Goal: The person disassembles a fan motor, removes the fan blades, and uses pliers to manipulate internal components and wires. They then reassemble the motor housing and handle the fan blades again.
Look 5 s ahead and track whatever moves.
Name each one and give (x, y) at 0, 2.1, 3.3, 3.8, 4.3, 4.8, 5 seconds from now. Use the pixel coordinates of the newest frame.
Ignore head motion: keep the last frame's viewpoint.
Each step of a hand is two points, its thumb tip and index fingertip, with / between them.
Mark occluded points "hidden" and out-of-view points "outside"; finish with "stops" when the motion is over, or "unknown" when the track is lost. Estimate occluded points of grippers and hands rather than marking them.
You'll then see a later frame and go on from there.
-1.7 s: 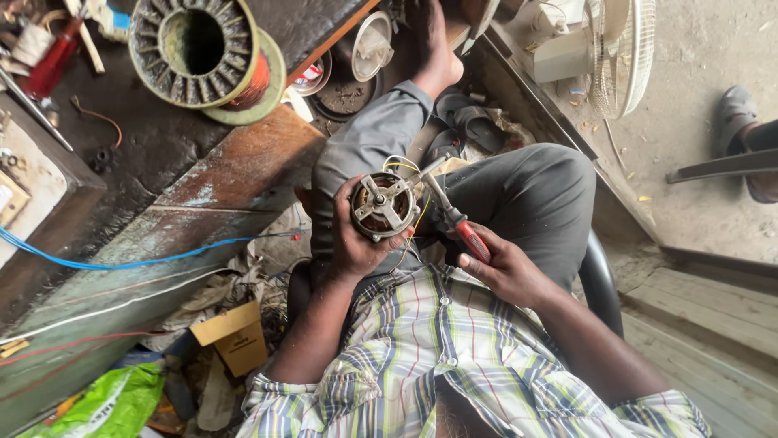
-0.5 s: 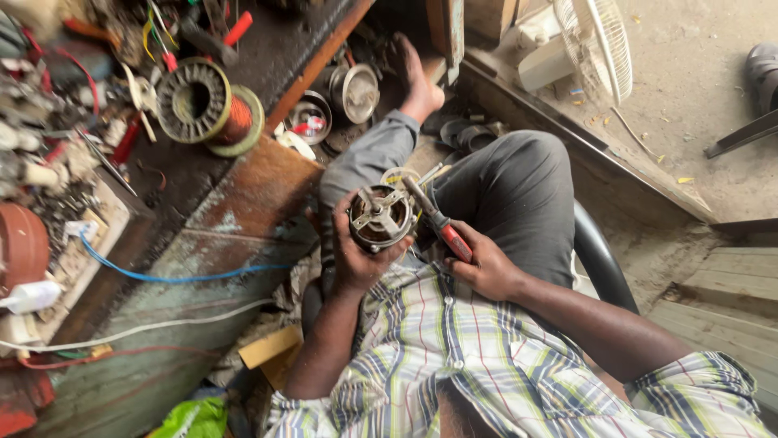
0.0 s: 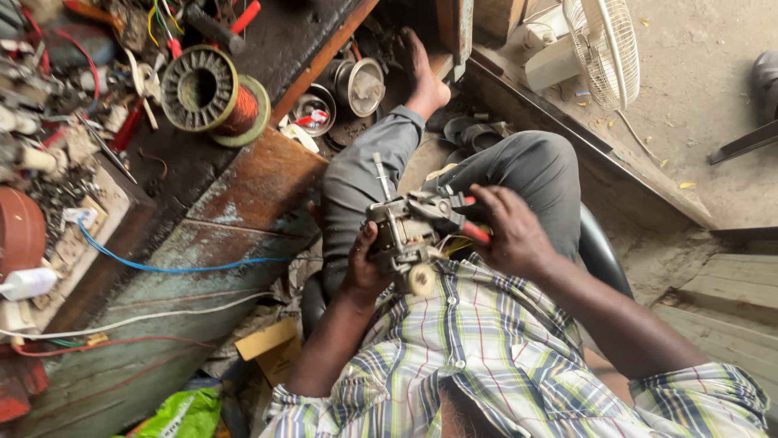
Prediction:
red-handled pliers: (452, 215) (354, 44) hidden hidden hidden hidden hidden
silver fan motor with white gear: (404, 234) (395, 216) (391, 213) (393, 211) stops
short metal pivot pin: hidden (416, 167) (435, 185) stops
left hand: (371, 227)/(403, 211) (375, 204)/(384, 194) (385, 209)/(390, 190) stops
right hand: (473, 238)/(474, 186) (362, 60)/(355, 33) (428, 194)/(427, 185) (424, 193)/(425, 180) (424, 192)/(425, 180) (431, 193)/(431, 187) (436, 192)/(438, 183)

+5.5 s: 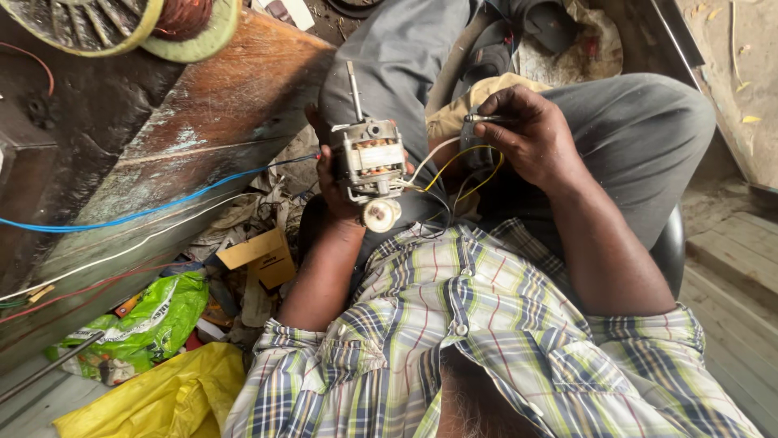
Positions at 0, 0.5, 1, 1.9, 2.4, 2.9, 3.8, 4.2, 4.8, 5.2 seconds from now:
silver fan motor with white gear: (370, 159) (380, 170) (388, 183) outside outside hidden hidden hidden hidden hidden
dark fan motor with yellow and green wires: hidden hidden hidden hidden outside outside outside outside (378, 231) (406, 201)
short metal pivot pin: (485, 118) (475, 129) (470, 138) (468, 132) (464, 135) (462, 126) (467, 141) (472, 128) hidden hidden
left hand: (320, 149)/(372, 119) (333, 159)/(345, 123) (352, 174)/(385, 156) outside outside outside outside outside (379, 248)/(383, 188) (424, 240)/(394, 174)
right hand: (479, 129)/(488, 115) (473, 141)/(480, 126) (467, 143)/(475, 131) (470, 142)/(474, 133) (464, 145)/(467, 132) (463, 139)/(467, 123) (459, 149)/(462, 133) (469, 136)/(471, 124) (486, 180)/(488, 170) (479, 144)/(475, 136)

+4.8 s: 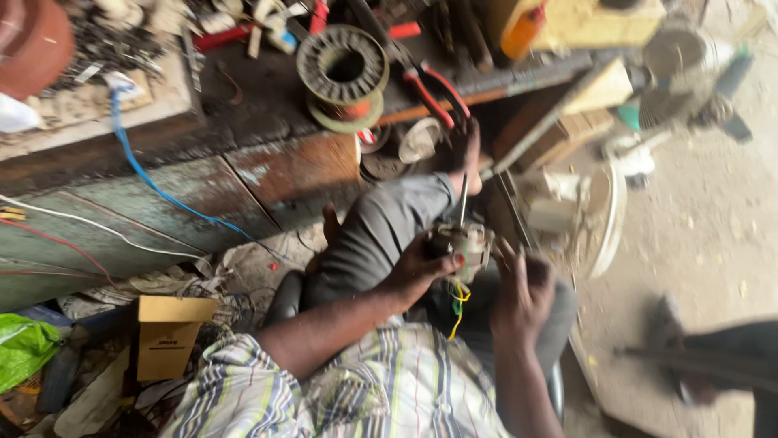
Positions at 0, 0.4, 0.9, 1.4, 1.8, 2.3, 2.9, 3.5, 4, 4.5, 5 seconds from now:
dark fan motor with yellow and green wires: (459, 249) (472, 248) (486, 265) (462, 260) (457, 254) (459, 252) (472, 256) (476, 257) (473, 259) (472, 261) (463, 253)
short metal pivot pin: hidden hidden hidden hidden (521, 288) (504, 292) (500, 285) (503, 287) (499, 293) stops
left hand: (456, 259)/(460, 235) (477, 274)/(465, 234) (468, 265)/(486, 245) (443, 250)/(464, 249) (443, 253)/(453, 246) (455, 260)/(445, 244) (470, 275)/(456, 243) (473, 280)/(459, 247) (472, 283)/(458, 251) (473, 287)/(458, 250) (466, 286)/(451, 244)
right hand: (521, 259)/(522, 256) (509, 250)/(506, 246) (504, 261)/(499, 255) (503, 264)/(502, 262) (522, 296)/(531, 291) (497, 295)/(503, 286) (497, 291)/(503, 281) (500, 295)/(504, 286) (495, 297)/(498, 290) (494, 298)/(503, 294) (494, 294)/(501, 286)

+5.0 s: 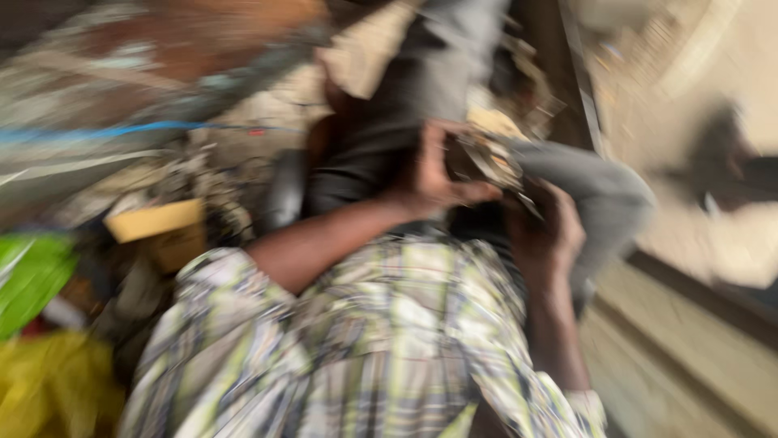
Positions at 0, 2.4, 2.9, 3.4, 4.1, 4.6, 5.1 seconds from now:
dark fan motor with yellow and green wires: (481, 162) (517, 185) (518, 186) (516, 188) (498, 197) (491, 239) (392, 263)
short metal pivot pin: (528, 202) hidden hidden hidden (563, 221) (527, 256) (459, 324)
left hand: (486, 193)/(464, 131) (525, 220)/(493, 170) (524, 217)/(491, 169) (523, 217)/(493, 164) (502, 222)/(472, 155) (465, 233)/(494, 187) (354, 279)/(390, 209)

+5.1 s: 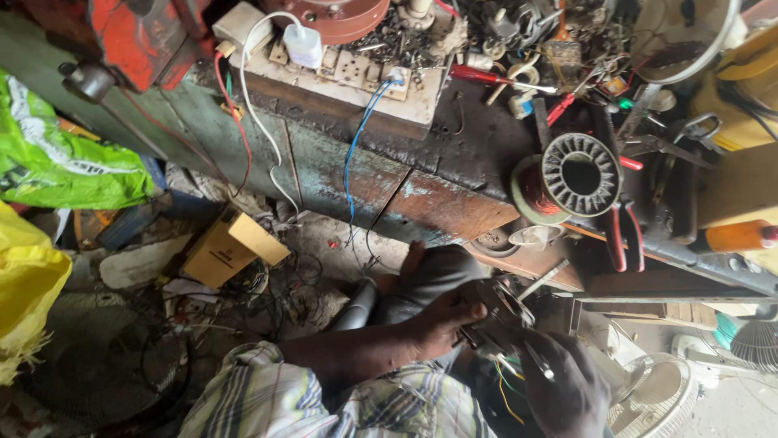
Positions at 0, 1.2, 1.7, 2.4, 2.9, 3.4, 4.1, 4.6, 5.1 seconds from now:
dark fan motor with yellow and green wires: (496, 316) (419, 283) (421, 289) (421, 289) (420, 291) (419, 288) stops
short metal pivot pin: (539, 363) (468, 99) (440, 81) (417, 55) (411, 61) (404, 50) stops
left hand: (480, 307)/(503, 291) (400, 267)/(423, 263) (406, 273)/(428, 273) stops
right hand: (521, 343)/(530, 330) (485, 130)/(469, 104) (475, 103)/(457, 101) (438, 75)/(442, 73) (428, 77)/(431, 71) (420, 99)/(407, 101) (435, 105)/(428, 91) (453, 93)/(450, 84) (446, 110)/(444, 102)

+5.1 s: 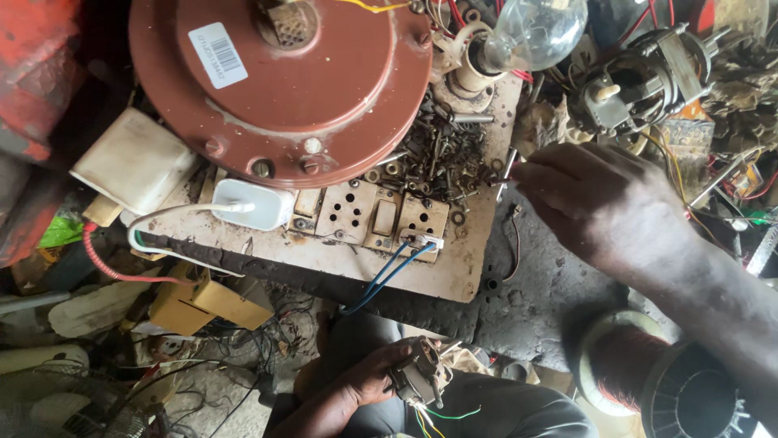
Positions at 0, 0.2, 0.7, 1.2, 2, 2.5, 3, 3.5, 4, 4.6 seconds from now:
right hand: (523, 194)/(523, 179) (509, 212)/(495, 195) (500, 168)/(438, 161) (521, 175)/(488, 157) (506, 167)/(465, 170) (477, 172)/(470, 159) (493, 162)/(452, 163) (480, 141)/(474, 133) (520, 159)/(507, 144) (480, 154)/(453, 121)

